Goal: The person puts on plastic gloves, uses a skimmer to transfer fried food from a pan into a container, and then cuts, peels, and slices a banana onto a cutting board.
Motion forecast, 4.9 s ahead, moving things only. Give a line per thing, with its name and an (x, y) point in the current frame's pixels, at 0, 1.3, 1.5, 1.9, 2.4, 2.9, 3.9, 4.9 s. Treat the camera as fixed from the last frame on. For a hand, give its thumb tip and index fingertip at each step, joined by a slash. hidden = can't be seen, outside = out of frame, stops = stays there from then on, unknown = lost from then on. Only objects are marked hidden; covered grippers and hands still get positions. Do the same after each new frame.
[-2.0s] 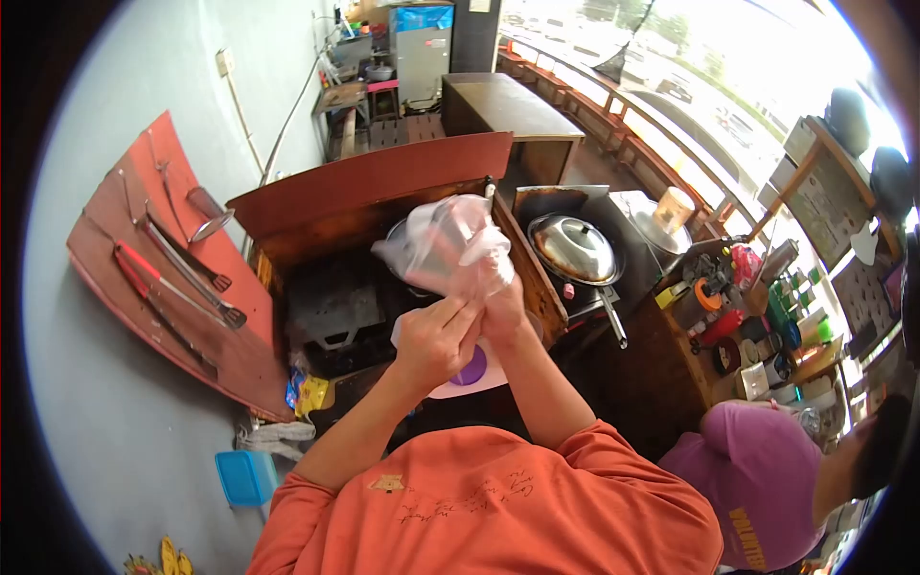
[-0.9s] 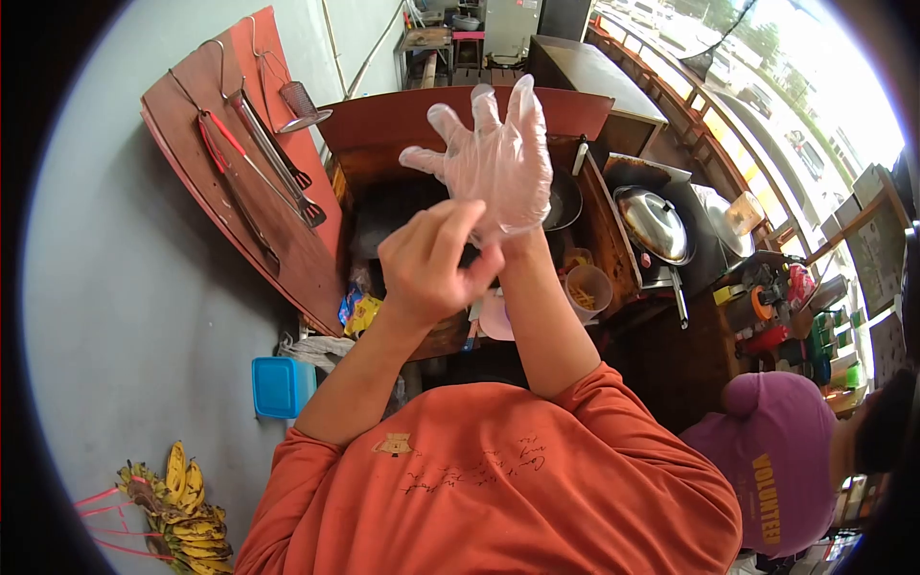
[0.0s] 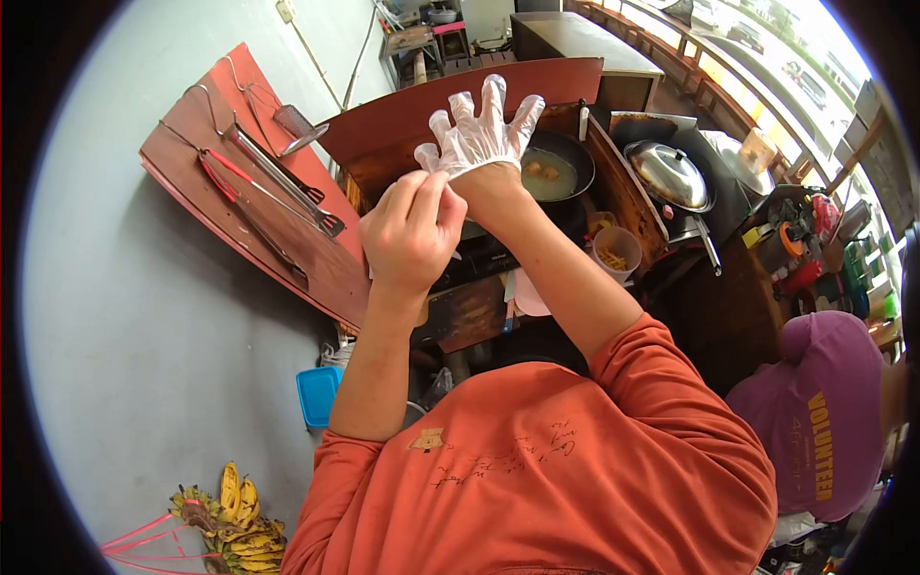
left hand: (442, 182)/(445, 169) (450, 189)/(428, 175) (470, 213)/(458, 204) (413, 223)/(400, 186) (424, 207)/(425, 195) (477, 236)/(484, 238) (518, 268)/(506, 282) (505, 261)/(502, 277)
right hand: (438, 144)/(444, 107) (576, 113)/(519, 69) (595, 102)/(534, 46) (458, 199)/(449, 186) (456, 247)/(457, 251) (513, 230)/(509, 232) (657, 310)/(657, 311) (620, 327)/(628, 343)

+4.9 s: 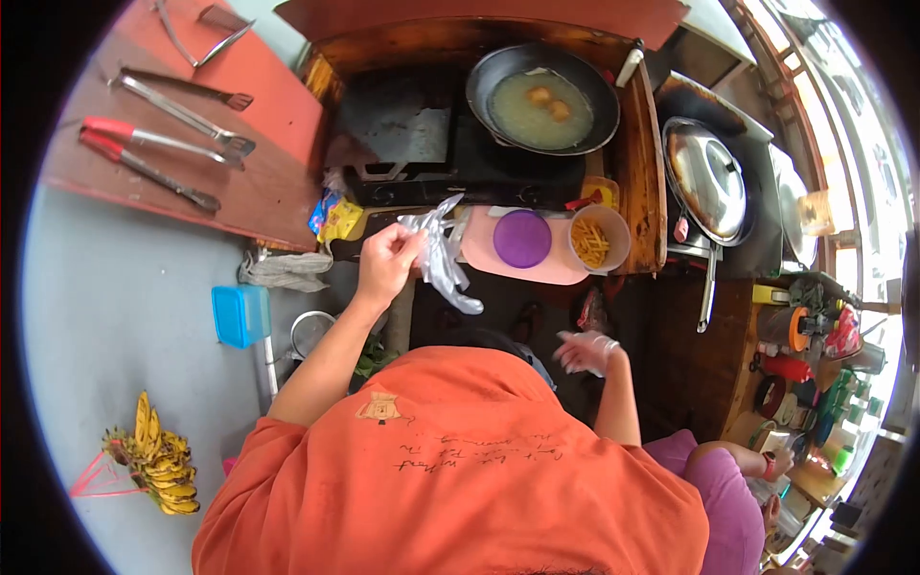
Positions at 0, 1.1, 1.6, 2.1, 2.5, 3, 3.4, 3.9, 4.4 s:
left hand: (424, 230)/(415, 248) (351, 255)/(345, 247) (377, 222)/(396, 212) (331, 226)/(374, 207) (372, 262)/(368, 265) (394, 264)/(411, 232) (322, 185)/(390, 190) (307, 197)/(369, 183) (322, 227)/(368, 172)
right hand: (561, 330)/(561, 351) (443, 242)/(456, 241) (368, 263)/(367, 247) (368, 274)/(369, 272) (371, 268)/(365, 260) (379, 273)/(368, 268) (449, 220)/(448, 194) (449, 208)/(451, 209) (358, 273)/(357, 273)

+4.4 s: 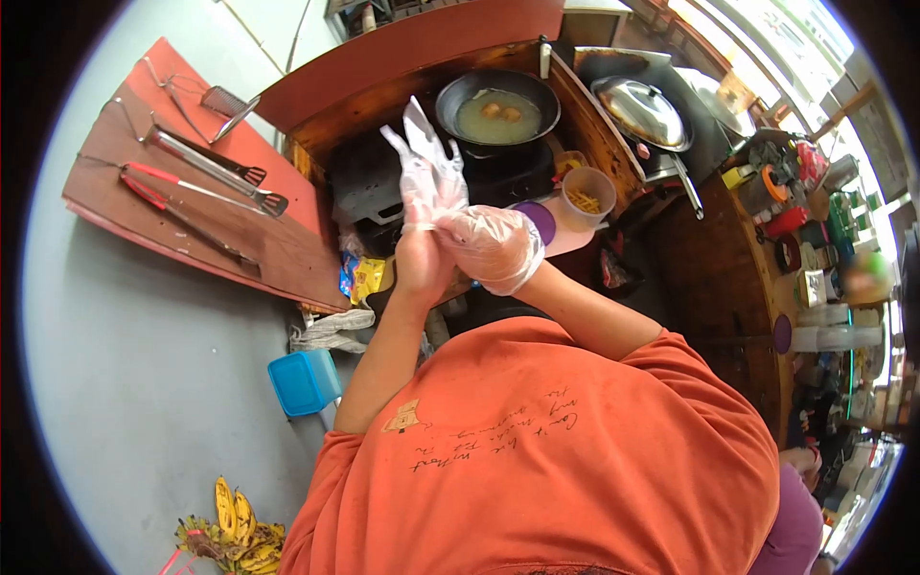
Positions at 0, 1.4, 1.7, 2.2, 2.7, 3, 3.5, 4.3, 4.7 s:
left hand: (414, 188)/(428, 155) (455, 160)/(442, 127) (378, 169)/(388, 134) (362, 129)/(379, 86) (357, 81)/(402, 59) (339, 70)/(391, 50) (295, 69)/(364, 26) (356, 21)/(412, 9) (355, 41)/outside
right hand: (446, 229)/(447, 225) (472, 204)/(482, 192) (432, 201)/(440, 189) (422, 212)/(413, 202) (414, 183)/(417, 175) (402, 182)/(404, 172) (377, 180)/(380, 177) (445, 144)/(424, 105) (513, 111)/(530, 118)

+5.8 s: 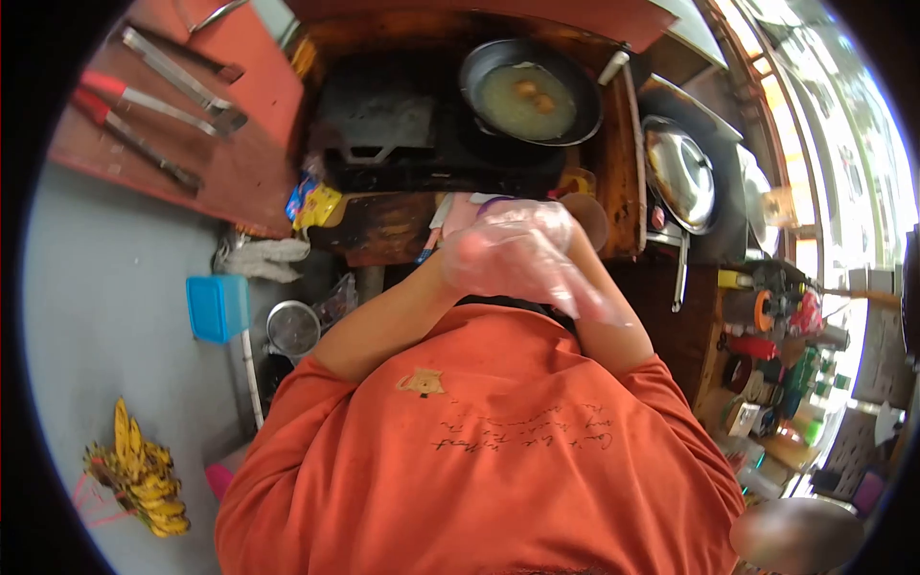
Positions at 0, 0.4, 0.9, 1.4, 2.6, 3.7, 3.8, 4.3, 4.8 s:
domed steel pan lid: (680, 175) (680, 175) (680, 175) (680, 175) (680, 175) (708, 144) (710, 140) stops
long steel tongs: (681, 272) (681, 272) (681, 272) (681, 272) (686, 267) (700, 239) (704, 237) (695, 223) (694, 217)
round purple plastic lid: (496, 206) (496, 206) (496, 206) (502, 226) hidden hidden hidden hidden hidden
clear plastic tub of fries: (586, 220) (586, 220) (586, 220) (580, 225) (563, 226) stops
left hand: (463, 229)/(540, 313) (521, 202)/(626, 311) (478, 227)/(466, 221) (487, 223)/(483, 224) (700, 169)/(702, 165) (739, 123)/(732, 118) (741, 119)/(734, 113) (745, 112)/(736, 103) (745, 106)/(735, 96)
right hand: (531, 176)/(506, 164) (488, 214)/(466, 210) (586, 270)/(580, 287) (586, 246)/(573, 262) (690, 290)/(682, 299) (707, 277)/(697, 278) (707, 278)/(696, 279) (701, 260)/(690, 258) (688, 241)/(682, 249)

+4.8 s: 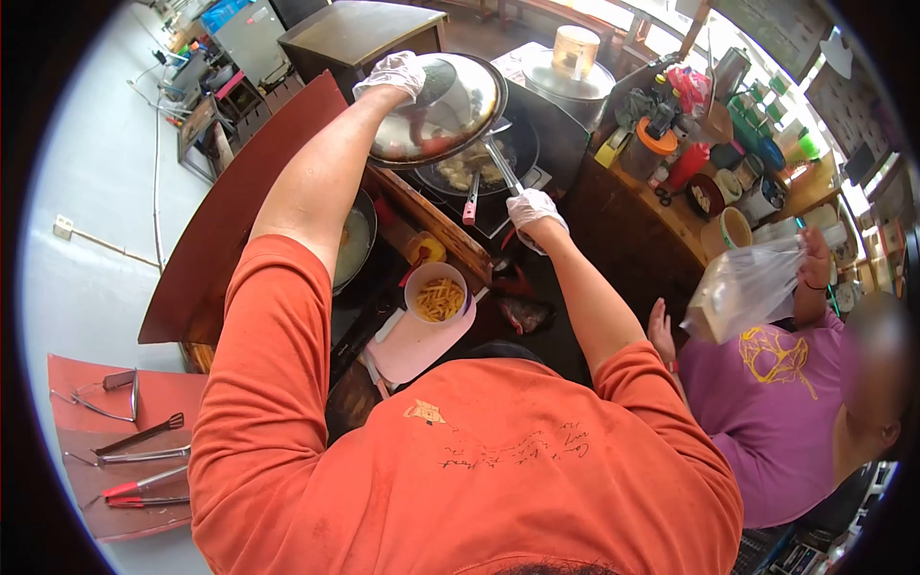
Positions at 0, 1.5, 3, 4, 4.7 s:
domed steel pan lid: (438, 108) (480, 148) (450, 156) stops
long steel tongs: (505, 170) (540, 210) (545, 219) (545, 219) hidden
kitchen knife: (374, 372) (374, 372) (374, 372) (388, 358) outside
left hand: (416, 60)/(408, 63) (471, 115)/(464, 114) (395, 353)/(391, 347) (392, 389)/(392, 381) outside
right hand: (508, 201)/(517, 207) (549, 231)/(552, 242) (525, 218)/(526, 221) (505, 306)/(501, 310) outside

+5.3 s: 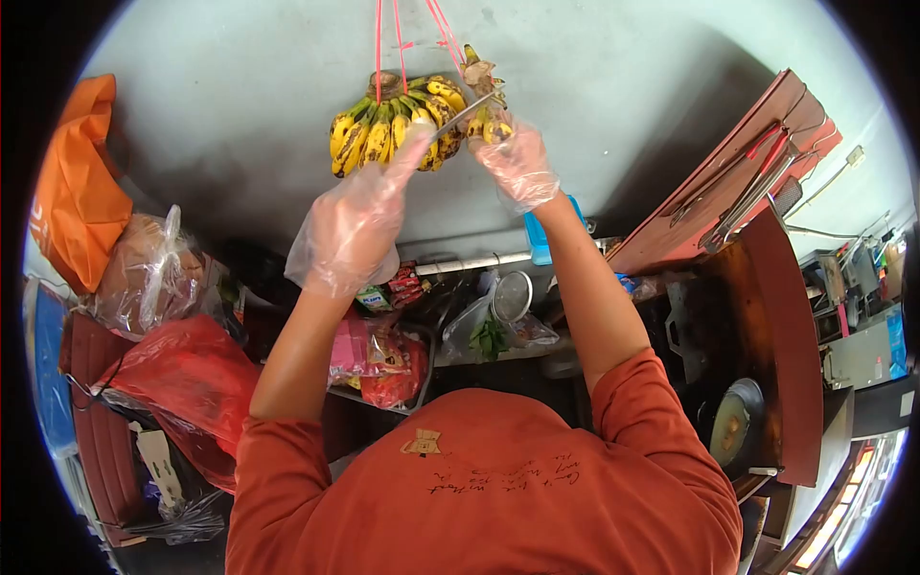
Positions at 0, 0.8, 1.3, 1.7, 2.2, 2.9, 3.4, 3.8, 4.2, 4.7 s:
kitchen knife: (457, 118) (489, 107) (499, 102) (489, 104) (489, 108) (496, 112) (482, 128) (482, 112) (459, 130) (523, 118)
small cluster of ripe bananas: (489, 126) (485, 136) (483, 137) (479, 137) (482, 137) (492, 137) (492, 144) (502, 161) stops
left hand: (383, 182)/(421, 128) (420, 144)/(462, 107) (430, 139)/(468, 101) (424, 142)/(468, 102) (424, 143)/(467, 106) (428, 139)/(476, 108) (444, 149)/(477, 117) (414, 142)/(456, 111) (391, 157)/(432, 127) (469, 107)/(495, 87)
right hand: (469, 143)/(472, 125) (466, 142)/(474, 123) (462, 142)/(472, 122) (463, 140)/(475, 128) (468, 144)/(480, 132) (474, 144)/(482, 135) (473, 147)/(482, 139) (489, 148)/(489, 147) (491, 143)/(482, 139) (479, 161)/(486, 147)

